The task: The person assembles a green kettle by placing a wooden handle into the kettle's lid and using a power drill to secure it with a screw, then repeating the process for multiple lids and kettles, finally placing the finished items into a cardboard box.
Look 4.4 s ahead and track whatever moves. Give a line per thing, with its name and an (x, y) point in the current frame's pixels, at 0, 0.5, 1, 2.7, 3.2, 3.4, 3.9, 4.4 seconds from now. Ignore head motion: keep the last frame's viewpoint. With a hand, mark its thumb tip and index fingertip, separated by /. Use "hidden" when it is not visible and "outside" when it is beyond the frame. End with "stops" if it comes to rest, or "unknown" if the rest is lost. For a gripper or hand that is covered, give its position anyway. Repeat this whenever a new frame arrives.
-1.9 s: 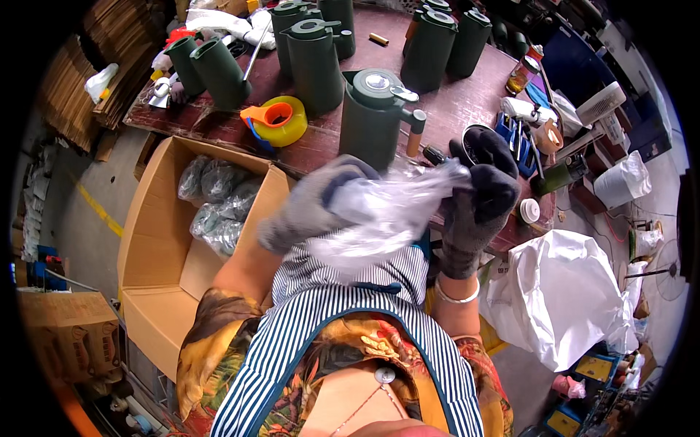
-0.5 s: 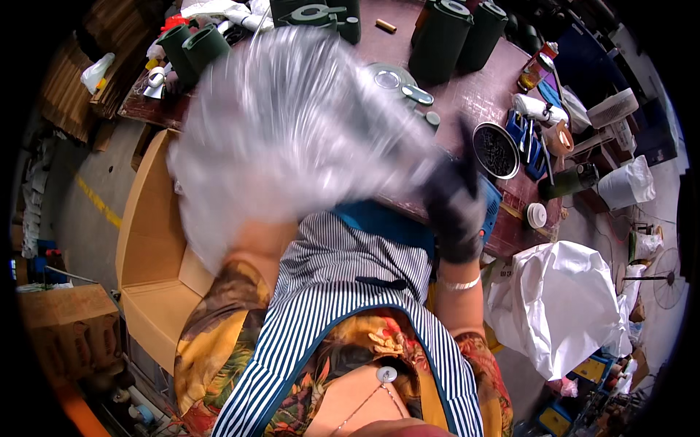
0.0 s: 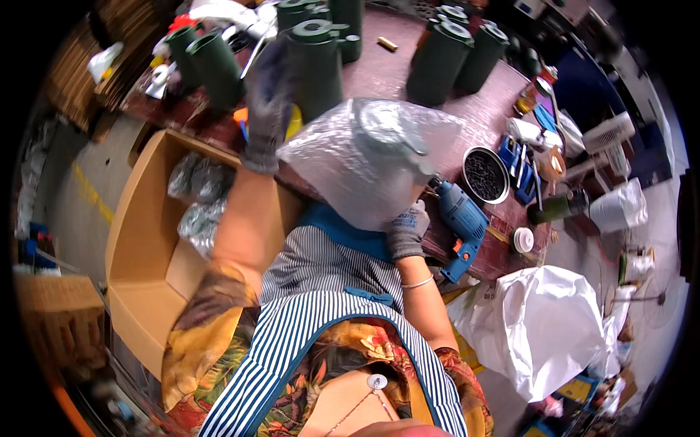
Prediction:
green kettle with wooden handle: (381, 151) (213, 226) (184, 244) (179, 206) stops
clear plastic bag: (370, 156) (215, 229) (180, 249) (179, 206) stops
green kettle with wooden handle: (437, 64) (437, 64) (437, 64) (440, 75) (359, 238) (344, 252) (353, 250) (353, 250)
blue power drill: (463, 216) (463, 216) (463, 216) (459, 218) (463, 230) (461, 232) stops
left hand: (413, 166)/(433, 136) (162, 218)/(163, 187) (204, 227)/(203, 220) (468, 54)/(467, 26) (319, 220)/(318, 179) (299, 240)/(313, 204) (479, 190)/(483, 175) (478, 183)/(485, 174)
right hand: (393, 206)/(401, 203) (345, 216)/(338, 198) (333, 237)/(333, 222) (448, 259)/(489, 242) (451, 267)/(492, 254) (445, 268)/(489, 258) stops

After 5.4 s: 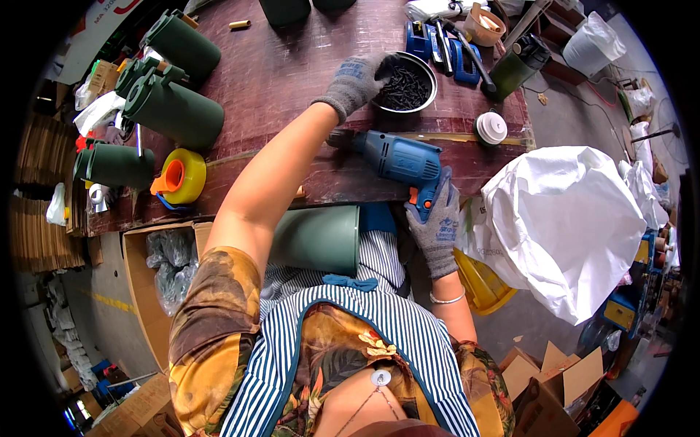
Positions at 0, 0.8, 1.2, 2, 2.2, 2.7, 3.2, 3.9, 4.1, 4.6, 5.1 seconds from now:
green kettle with wooden handle: (311, 239) (311, 239) (311, 239) (311, 239) (311, 239) (299, 245) (302, 247) stops
blue power drill: (406, 160) (414, 187) (399, 181) (402, 181) (404, 180) (435, 193) (436, 193) (409, 192) stops
small black screw: hidden hidden (281, 154) (285, 150) (283, 152) (315, 187) (315, 201) hidden hidden hidden hidden
left hand: (389, 79)/(394, 60) (276, 116)/(282, 108) (272, 150)/(276, 144) (279, 147)/(283, 141) (276, 149)/(280, 141) (266, 211)/(267, 187) (267, 212)/(272, 188) stops
right hand: (410, 206)/(451, 169) (420, 236)/(451, 198) (410, 233)/(440, 194) (428, 228)/(437, 202) (442, 210)/(419, 210) (479, 211)/(454, 219) (478, 206)/(454, 216) (451, 192)/(422, 213) (445, 189)/(417, 212) stops

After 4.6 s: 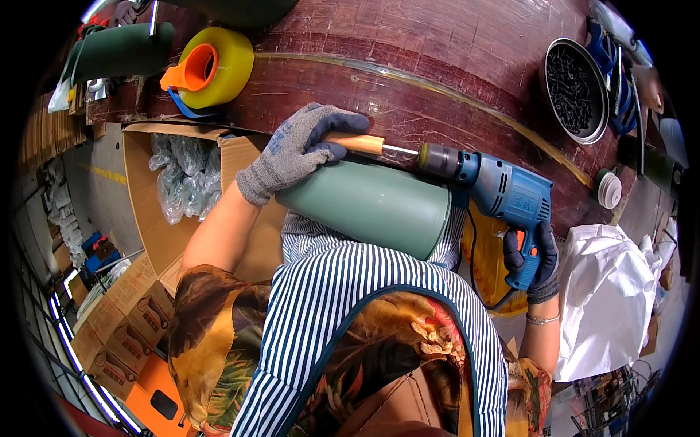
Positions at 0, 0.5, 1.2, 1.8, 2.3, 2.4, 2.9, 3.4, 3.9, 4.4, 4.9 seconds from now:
right hand: (547, 221)/(512, 222) (547, 219)/(512, 220) (549, 218)/(515, 212) (548, 220)/(515, 215) (547, 220)/(515, 217) (547, 220)/(515, 216) (547, 216)/(517, 204) (547, 222)/(515, 218) (545, 232)/(513, 218) (547, 235)/(517, 220) (544, 235)/(518, 224)

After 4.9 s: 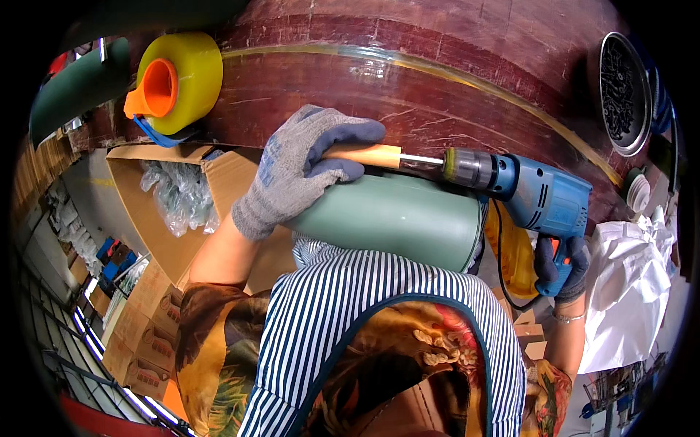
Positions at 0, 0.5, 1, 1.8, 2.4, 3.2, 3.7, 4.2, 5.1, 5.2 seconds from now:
green kettle with wooden handle: (385, 219) (389, 220) (387, 221) (384, 227) (393, 263) (421, 300) (422, 282) (305, 350) stops
clear plastic bag: hidden hidden hidden hidden hidden hidden hidden (576, 377) (347, 269) (328, 291)
blue power drill: (548, 198) (548, 194) (548, 194) (547, 191) (545, 194) (585, 148) stops
left hand: (357, 173)/(369, 128) (355, 170)/(366, 131) (352, 169)/(369, 130) (353, 167)/(366, 126) (359, 168)/(371, 122) (365, 232)/(346, 210) (429, 86)/(452, 60) (572, 319)/(601, 290) (416, 285)/(362, 232) (380, 317)/(350, 217)
right hand: (575, 240)/(547, 223) (577, 233)/(545, 216) (576, 234)/(545, 218) (573, 237)/(545, 214) (574, 237)/(540, 212) (582, 195)/(572, 171) (615, 271)/(620, 261) (540, 373)/(554, 385) (587, 322)/(579, 260) (498, 336)/(491, 268)

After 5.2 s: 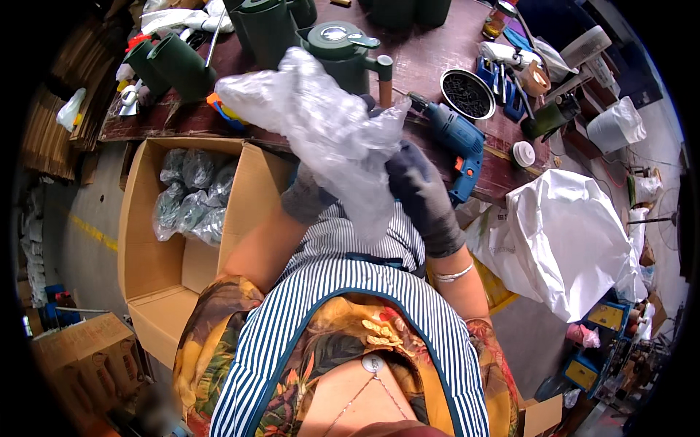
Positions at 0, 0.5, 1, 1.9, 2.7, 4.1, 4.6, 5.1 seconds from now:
green kettle with wooden handle: (339, 60) (339, 60) (339, 60) (150, 290) hidden hidden hidden hidden
clear plastic bag: (326, 131) (302, 157) (350, 93) (152, 282) hidden hidden hidden hidden
blue power drill: (456, 133) (456, 133) (456, 133) (456, 133) (456, 138) (451, 166) stops
left hand: (348, 130)/(341, 97) (269, 123)/(273, 103) (306, 103)/(312, 100) (172, 279)/(172, 268) outside (365, 89)/(365, 59) (440, 79)/(449, 66) (350, 111)/(361, 108)
right hand: (411, 151)/(396, 135) (415, 173)/(390, 138) (382, 141)/(386, 128) (286, 181)/(280, 171) (450, 183)/(488, 166) (442, 203)/(481, 190) (448, 206)/(481, 190) (452, 210)/(479, 191)

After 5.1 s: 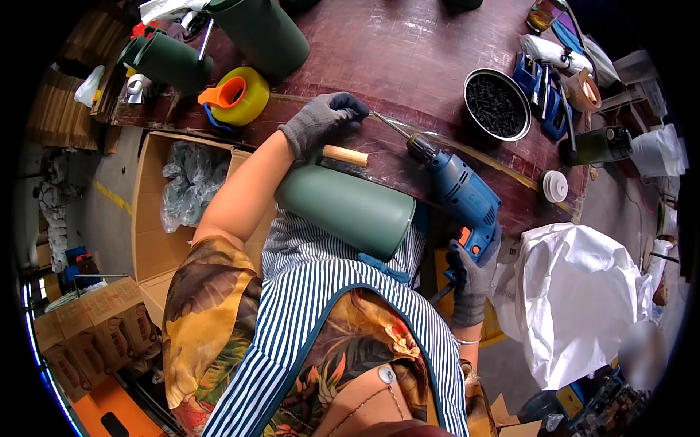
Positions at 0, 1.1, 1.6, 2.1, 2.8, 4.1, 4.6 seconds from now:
green kettle with wooden handle: (347, 209) (344, 213) (340, 212) (342, 214) (339, 215) (191, 218) (246, 203)
blue power drill: (466, 192) (476, 200) (480, 219) (456, 198) (456, 200) (477, 156) (467, 137)
small black screw: (369, 111) (376, 117) (372, 177) hidden hidden hidden hidden
left hand: (352, 113)/(365, 109) (341, 152)/(349, 120) (326, 167)/(344, 146) (324, 165)/(340, 147) (323, 166)/(340, 147) (159, 230)/(149, 206) (224, 219)/(243, 197)
right hand: (456, 244)/(493, 223) (511, 236)/(481, 234) (520, 244)/(496, 245) (500, 219)/(472, 228) (499, 222)/(471, 229) (508, 193)/(500, 184) (495, 172)/(510, 165)

